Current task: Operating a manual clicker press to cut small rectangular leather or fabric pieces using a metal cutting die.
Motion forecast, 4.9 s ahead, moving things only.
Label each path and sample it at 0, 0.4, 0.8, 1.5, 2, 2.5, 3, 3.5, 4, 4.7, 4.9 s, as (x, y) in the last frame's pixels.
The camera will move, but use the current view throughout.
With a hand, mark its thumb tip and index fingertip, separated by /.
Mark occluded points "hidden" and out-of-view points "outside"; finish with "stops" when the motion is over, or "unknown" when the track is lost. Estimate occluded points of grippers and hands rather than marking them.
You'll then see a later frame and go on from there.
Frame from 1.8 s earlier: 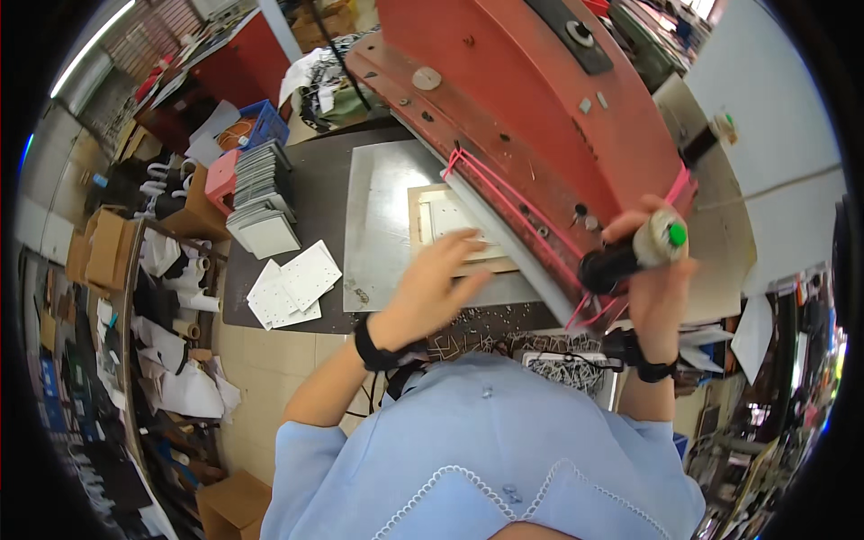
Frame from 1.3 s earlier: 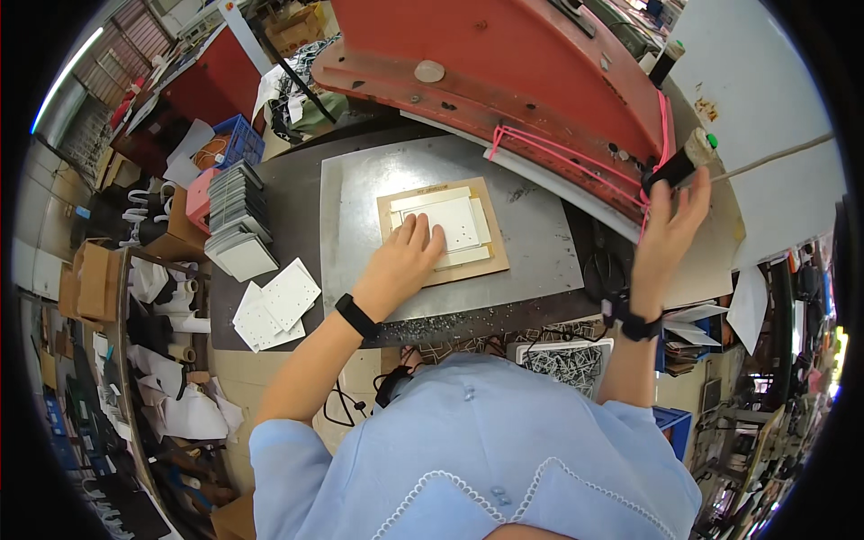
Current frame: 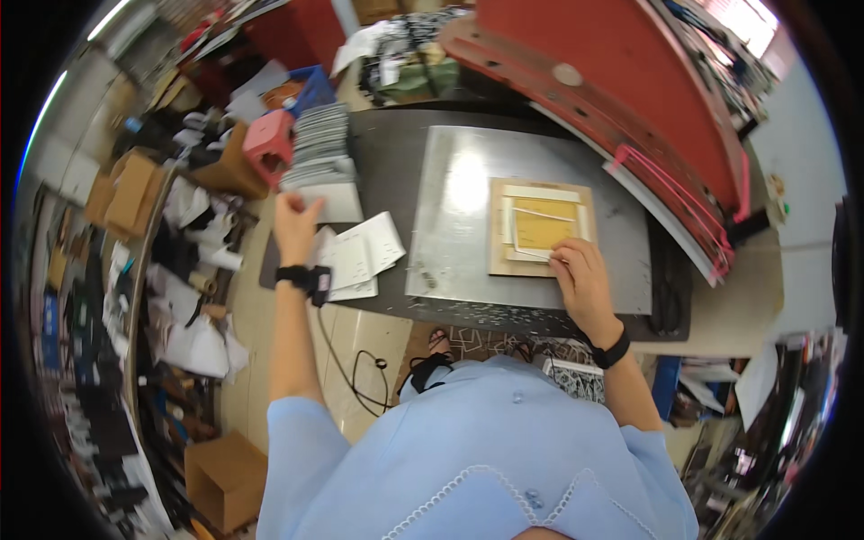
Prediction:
red clicker press swing head: (621, 94) (621, 94) (621, 94) (621, 94) (621, 94) (621, 94) (618, 101) (639, 138) (613, 152) (586, 147) (589, 146)
white rectangular sheet: (335, 202) (337, 202) (325, 204) (550, 223) (544, 225) stops
thin white offcut strip: (543, 232) (627, 357) hidden hidden hidden hidden hidden hidden hidden hidden hidden
left hand: (320, 205)/(297, 199) (312, 207)/(303, 204) (286, 212)/(285, 231) (504, 238)/(504, 217) (512, 244)/(514, 212) (503, 233)/(501, 199) (482, 247)/(487, 228) (617, 327)/(640, 290) (552, 300)/(603, 239) (445, 296)/(468, 232) (427, 295)/(478, 245)
right hand: (556, 265)/(559, 255) (642, 385)/(646, 371) (612, 341)/(610, 322) (578, 224)/(574, 229) (572, 235)/(578, 222) (586, 238)/(586, 216) (739, 202)/(748, 202) (706, 299)/(724, 261) (786, 224)/(766, 196) (744, 250)/(730, 249) (761, 252)/(733, 231)

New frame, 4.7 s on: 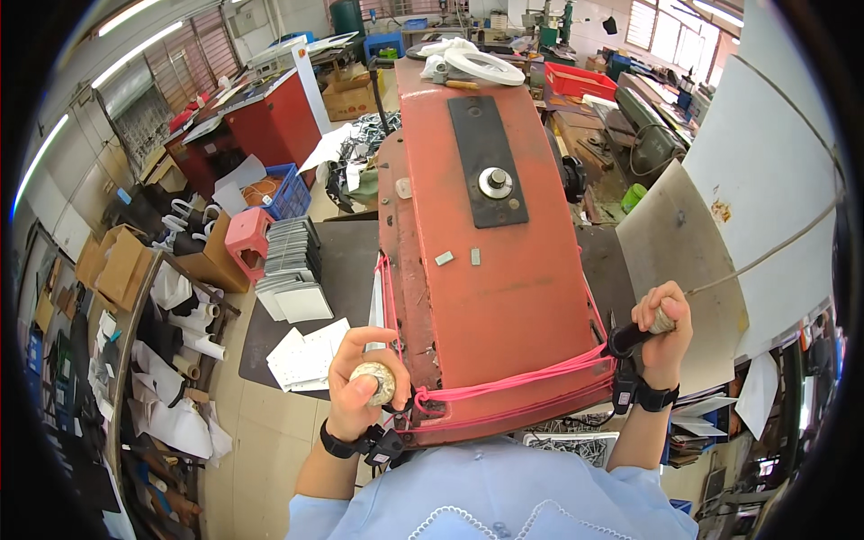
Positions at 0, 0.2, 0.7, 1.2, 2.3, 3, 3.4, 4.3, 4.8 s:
red clicker press swing head: (493, 250) (493, 250) (527, 249) (558, 228) (548, 194) stops
white rectangular sheet: (482, 315) (482, 315) (482, 315) (482, 315) (312, 366) stops
white rectangular sheet: (302, 302) (302, 302) (302, 302) (302, 302) (302, 302) (302, 302) (300, 298) (501, 316) (480, 315)
left hand: (368, 381)/(390, 332) (351, 379)/(397, 343) (524, 422)/(525, 323) (473, 335)/(470, 310) (295, 382)/(301, 354) (291, 309)/(281, 292) (284, 299)/(277, 293) (443, 327)/(443, 311) (452, 335)/(454, 311)
right hand: (671, 301)/(656, 304) (689, 297)/(657, 286) (730, 246)/(711, 233) (701, 308)/(661, 283) (493, 332)/(494, 326) (605, 436)/(608, 422) (523, 398)/(520, 387) (526, 318)/(525, 318) (505, 315)/(511, 307)

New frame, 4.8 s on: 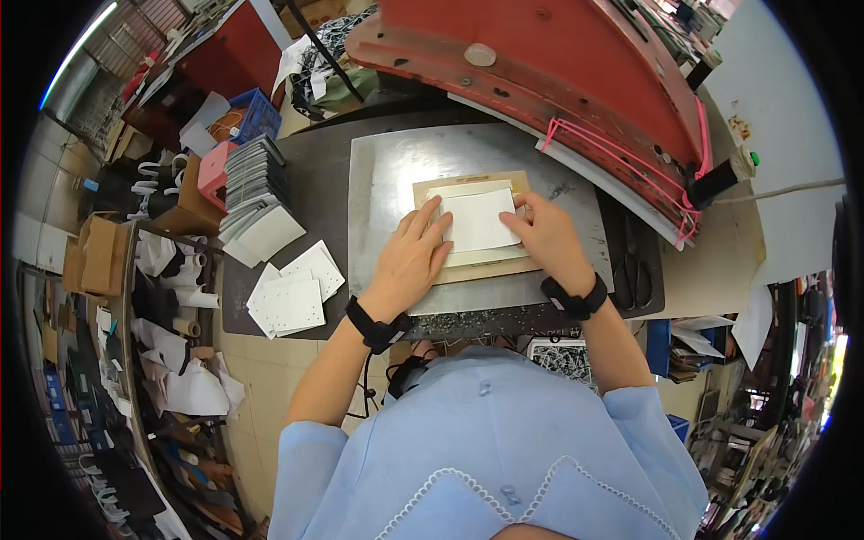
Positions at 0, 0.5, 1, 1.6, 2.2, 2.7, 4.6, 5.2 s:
red clicker press swing head: (551, 78) (551, 78) (552, 77) (557, 99) (516, 137) (479, 132) (563, 107) (548, 76)
white rectangular sheet: (479, 220) (476, 220) (479, 224) (479, 224) hidden hidden (486, 218) (389, 174)
left hand: (447, 246)/(447, 216) (445, 248)/(445, 213) (371, 235)/(370, 214) (497, 324)/(511, 285) (362, 371)/(473, 236) (298, 336)/(321, 222) (468, 243)/(466, 216) (364, 222)/(366, 195)
right hand: (508, 219)/(514, 208) (512, 244)/(509, 224) (715, 168)/(731, 162) (672, 231)/(691, 205) (758, 178)/(725, 147) (728, 214)/(703, 213) (745, 221)/(710, 185) (492, 256)/(492, 245)

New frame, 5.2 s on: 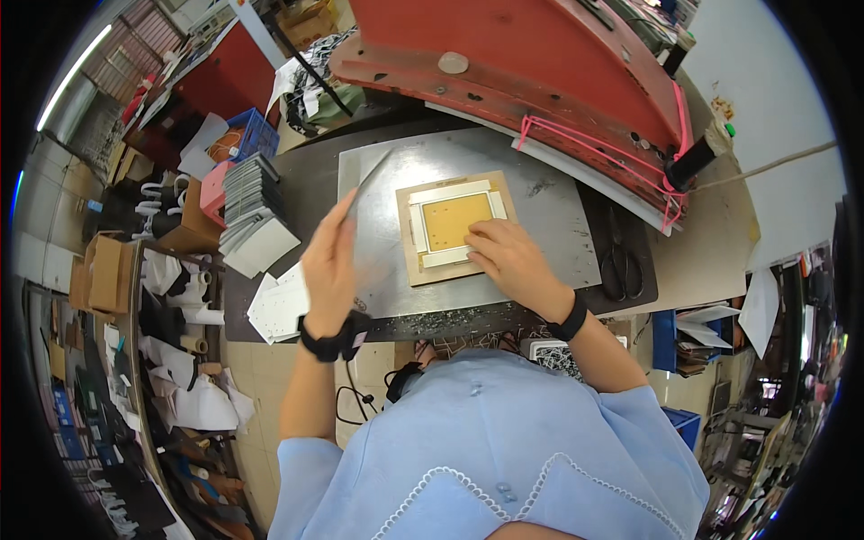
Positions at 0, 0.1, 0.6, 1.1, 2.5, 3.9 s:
white rectangular sheet: (369, 182) (326, 226) (281, 304) stops
white rectangular sheet: (266, 244) (266, 244) (266, 244) (257, 238) (460, 221) (457, 225)
thin white offcut strip: (456, 246) (456, 247) (475, 228) hidden hidden hidden
left hand: (347, 228)/(349, 203) (307, 264)/(311, 236) (260, 276)/(243, 259) (232, 246)/(226, 241) (429, 246)/(427, 218) (362, 227)/(357, 202)
right hand: (475, 255)/(474, 245) (476, 256)/(476, 248) (511, 265)/(511, 256) (608, 340)/(607, 318) (485, 213)/(485, 208) (642, 179)/(670, 162)

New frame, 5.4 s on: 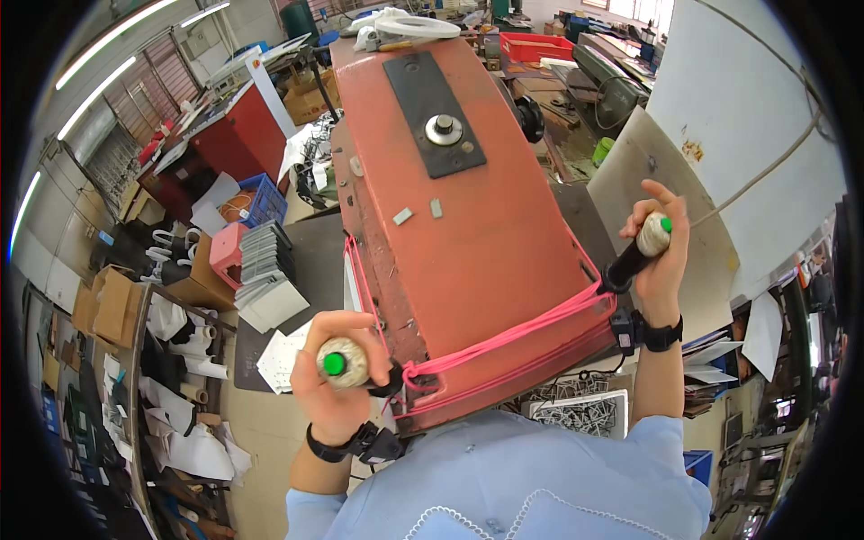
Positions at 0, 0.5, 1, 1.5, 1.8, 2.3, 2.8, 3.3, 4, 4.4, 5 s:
red clicker press swing head: (456, 223) (440, 226) (444, 220) (500, 215) (516, 193) (512, 154) stops
white rectangular sheet: (450, 291) (450, 291) (450, 291) (450, 291) (450, 291) (452, 290) (448, 288) (332, 326) (294, 357) stops
white rectangular sheet: (277, 305) (277, 305) (277, 305) (277, 305) (277, 305) (277, 305) (277, 305) (277, 305) (277, 305) (276, 304) (254, 292)
thin white offcut strip: hidden hidden hidden hidden hidden hidden hidden (445, 314) (528, 353) hidden hidden
left hand: (301, 354)/(364, 309) (305, 363)/(334, 327) (272, 385)/(341, 352) (516, 391)/(508, 307) (454, 321)/(449, 302) (444, 311)/(448, 288) (427, 310)/(414, 282) (308, 330)/(310, 315) (270, 310)/(252, 301) (257, 306)/(249, 306) (223, 297)/(224, 296)
right hand: (681, 206)/(643, 189) (639, 249)/(621, 260) (670, 227)/(618, 227) (702, 203)/(690, 192) (667, 258)/(616, 236) (554, 275)/(563, 253) (474, 290)/(479, 278) (464, 324)/(464, 309) (563, 365)/(563, 357) (600, 388)/(599, 375) (538, 347)/(536, 333)

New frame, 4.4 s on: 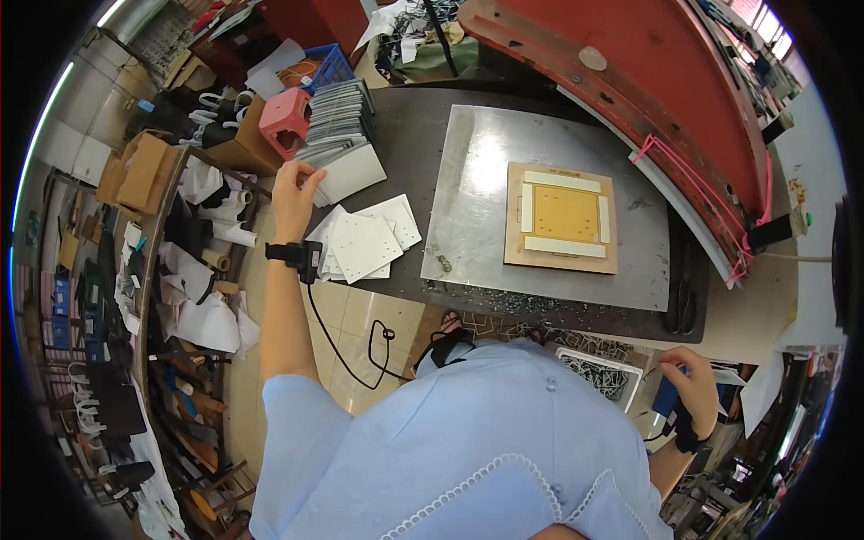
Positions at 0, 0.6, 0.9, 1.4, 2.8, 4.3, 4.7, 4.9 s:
white rectangular sheet: (350, 173) (327, 153) (506, 254) (576, 252) (564, 211) (572, 215) stops
left hand: (319, 172)/(309, 171) (281, 156)/(282, 156) (440, 219)/(441, 218) (526, 221)/(525, 219) (534, 228)/(538, 204) (460, 187)/(459, 161) (514, 265)/(518, 262) (543, 312)/(549, 302)
right hand: (664, 372)/(665, 358) (639, 309)/(638, 293) (593, 283)/(585, 265) (606, 254)/(599, 256) (588, 212)/(589, 216) (782, 242)/(802, 249) (765, 214)/(778, 208) (755, 247)/(771, 230)

